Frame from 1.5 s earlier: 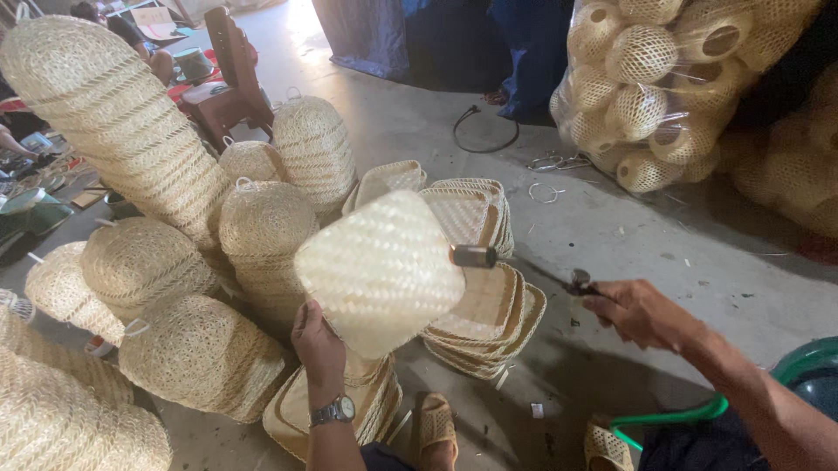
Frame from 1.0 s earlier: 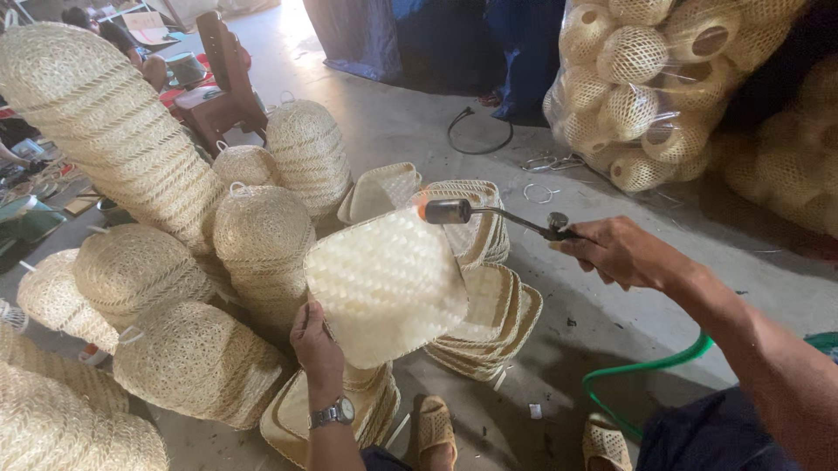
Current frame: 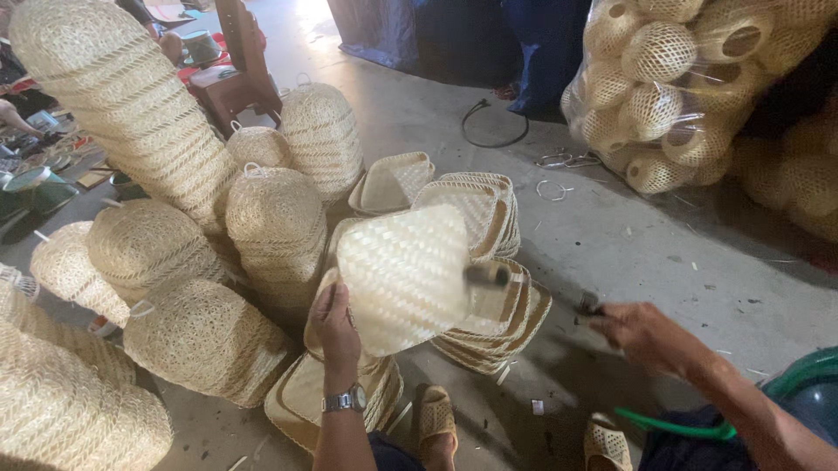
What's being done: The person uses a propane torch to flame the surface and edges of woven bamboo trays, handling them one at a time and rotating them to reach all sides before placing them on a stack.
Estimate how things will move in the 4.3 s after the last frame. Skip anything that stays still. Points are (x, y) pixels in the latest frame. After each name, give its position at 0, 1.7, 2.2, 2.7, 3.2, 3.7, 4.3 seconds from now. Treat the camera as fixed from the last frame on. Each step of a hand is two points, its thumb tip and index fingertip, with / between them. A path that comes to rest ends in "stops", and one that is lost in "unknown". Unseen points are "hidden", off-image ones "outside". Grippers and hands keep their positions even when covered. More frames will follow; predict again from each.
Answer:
propane torch: (563, 297) hidden hidden (478, 201) (575, 215) (599, 233) (592, 241)
square woven bamboo tray: (402, 279) outside outside hidden hidden hidden hidden
square woven bamboo tray: (487, 302) (487, 302) (487, 302) (487, 302) (487, 302) (550, 258) (521, 281)
left hand: (339, 286)/(351, 283) outside outside outside (479, 307)/(472, 305) (506, 339)/(496, 333) (449, 336)/(444, 340)

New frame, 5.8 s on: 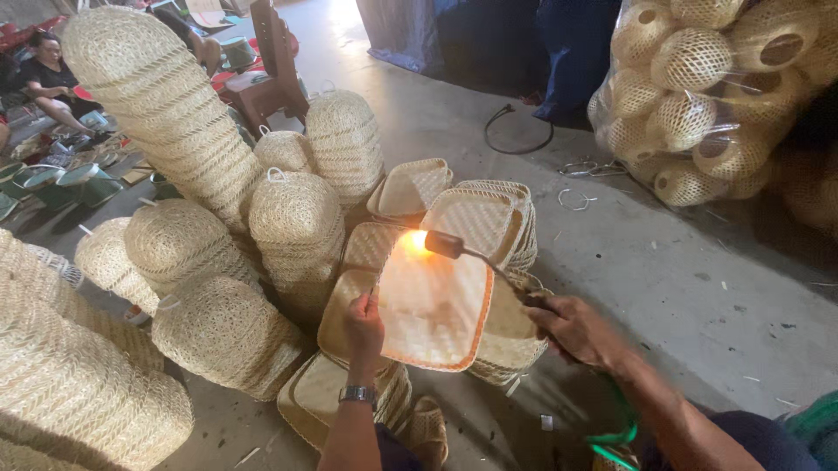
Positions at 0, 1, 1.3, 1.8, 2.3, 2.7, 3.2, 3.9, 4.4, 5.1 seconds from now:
propane torch: (508, 281) (536, 331) (531, 321) (482, 284) (576, 231) (570, 236) (505, 318) (510, 345) (523, 316) (513, 264)
square woven bamboo tray: (432, 304) (403, 268) (406, 269) (429, 275) (467, 268) (499, 350) (450, 301) (370, 265) (373, 269) (405, 290)
left hand: (373, 295)/(374, 294) (344, 289)/(343, 278) (346, 289)/(344, 280) (363, 293)/(371, 286) (401, 312)/(405, 300) (414, 299)/(417, 299) (384, 300)/(399, 304) (313, 303)/(321, 295) (315, 308)/(325, 299) (339, 302)/(353, 294)
right hand: (532, 309)/(539, 334) (567, 366)/(568, 380) (554, 355)/(563, 374) (500, 320)/(494, 310) (544, 286)/(552, 292) (573, 301)/(585, 304) (539, 356)/(542, 361) (545, 388)/(543, 370) (549, 347)/(549, 341) (540, 300)/(546, 294)

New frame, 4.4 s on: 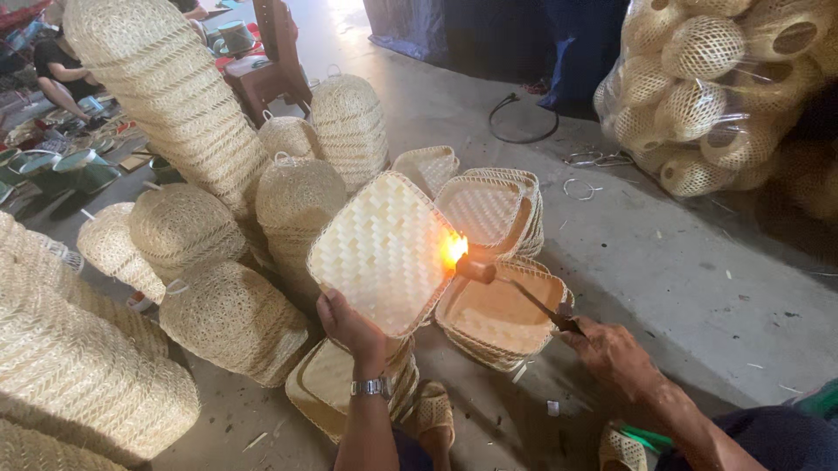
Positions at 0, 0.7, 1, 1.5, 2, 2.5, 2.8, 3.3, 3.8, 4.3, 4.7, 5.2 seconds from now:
propane torch: (537, 301) (528, 249) (490, 291) (530, 283) (513, 244) (503, 271) (491, 280) (519, 317) (513, 313) (510, 307) (505, 337) (531, 323)
square woven bamboo tray: (385, 254) (417, 275) (427, 276) (415, 289) (484, 320) (509, 370) (485, 359) (424, 310) (418, 297) (428, 288) (397, 273) (373, 264)
left hand: (329, 292)/(339, 284) (353, 287)/(366, 279) (359, 285)/(370, 281) (354, 281)/(354, 277) (445, 292)/(445, 277) (469, 304)/(468, 301) (476, 312)/(476, 310) (397, 285)/(407, 297) (375, 284)/(385, 285) (371, 283)/(387, 274) (336, 284)/(345, 269) (301, 299)/(315, 279)
right hand: (563, 331)/(563, 326) (555, 285)/(560, 279) (522, 319)/(517, 315) (566, 320)/(565, 325) (520, 309)/(538, 279) (515, 333)/(530, 317) (507, 342)/(514, 334) (556, 349)/(554, 367) (552, 344)/(555, 370) (544, 340)/(552, 367) (547, 366)/(544, 378) (568, 356)/(558, 355)

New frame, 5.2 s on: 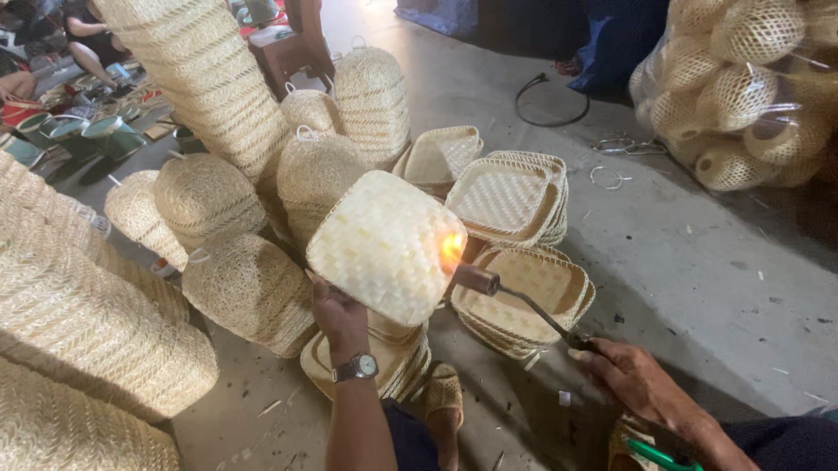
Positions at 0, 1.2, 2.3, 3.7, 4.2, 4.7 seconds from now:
propane torch: (546, 315) (600, 291) (495, 302) hidden hidden (615, 201)
square woven bamboo tray: (386, 247) (397, 261) (417, 263) outside outside hidden
left hand: (313, 279)/(326, 259) (309, 273)/(324, 255) (349, 264)/(363, 257) outside outside (365, 399)/(332, 378)
right hand: (583, 352)/(572, 350) (633, 318)/(649, 351) (543, 327)/(530, 319) unknown

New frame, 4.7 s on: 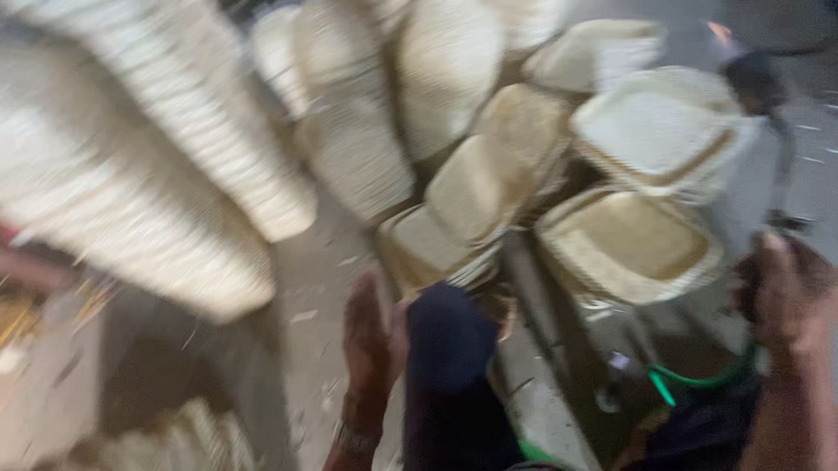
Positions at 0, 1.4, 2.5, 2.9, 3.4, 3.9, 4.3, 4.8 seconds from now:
propane torch: (782, 190) outside outside (772, 247) (772, 241) (797, 260) (735, 324) (690, 319)
square woven bamboo tray: (628, 243) (776, 248) (674, 200) (656, 188) (652, 186) (648, 171) (624, 141) (620, 133)
left hand: (400, 303)/(375, 274) (678, 343)/(688, 326) (568, 184)/(572, 176) (560, 182)/(561, 173) (562, 180)/(561, 170) (554, 176)/(557, 166) (535, 171)/(535, 158) (531, 170)/(532, 156)
right hand: (803, 263)/(784, 279) (809, 300)/(817, 333) outside/(811, 340) (758, 304)/(747, 323) (755, 302)/(741, 323) (788, 322)/(777, 339) (751, 403)/(737, 370) (703, 384)/(706, 383)

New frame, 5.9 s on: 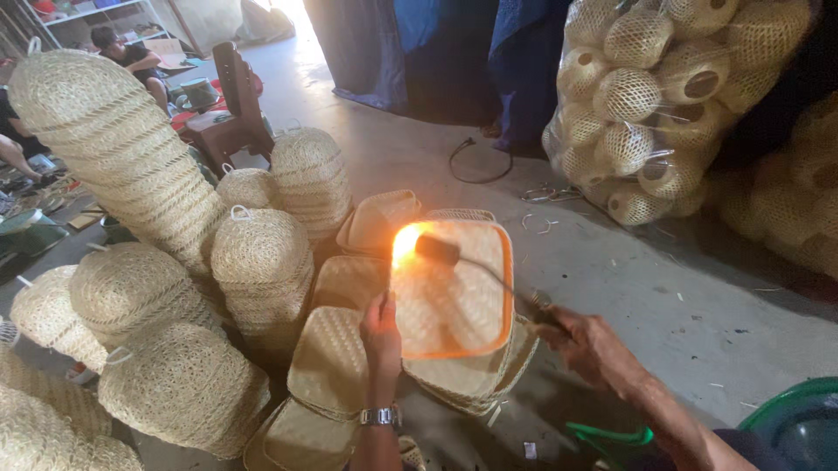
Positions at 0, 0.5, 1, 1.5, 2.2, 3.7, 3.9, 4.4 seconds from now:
propane torch: (511, 288) (497, 260) (596, 223) (534, 296) (484, 319) (539, 301) (541, 293) (548, 274)
square woven bamboo tray: (450, 288) (486, 367) (495, 290) (401, 251) (414, 265) (398, 282) (404, 286) (411, 294)
left hand: (389, 298)/(390, 290) (436, 323)/(441, 307) (456, 343)/(437, 340) (378, 305)/(375, 291) (362, 311)/(361, 294) (345, 306)/(345, 289) (349, 304)/(348, 289) (357, 306)/(357, 293)
right hand: (539, 327)/(542, 320) (512, 314)/(533, 293) (567, 270)/(579, 276) (571, 343)/(565, 337) (516, 366)/(519, 362) (565, 340)/(574, 334) (563, 330)/(573, 323) (572, 315)/(572, 313)

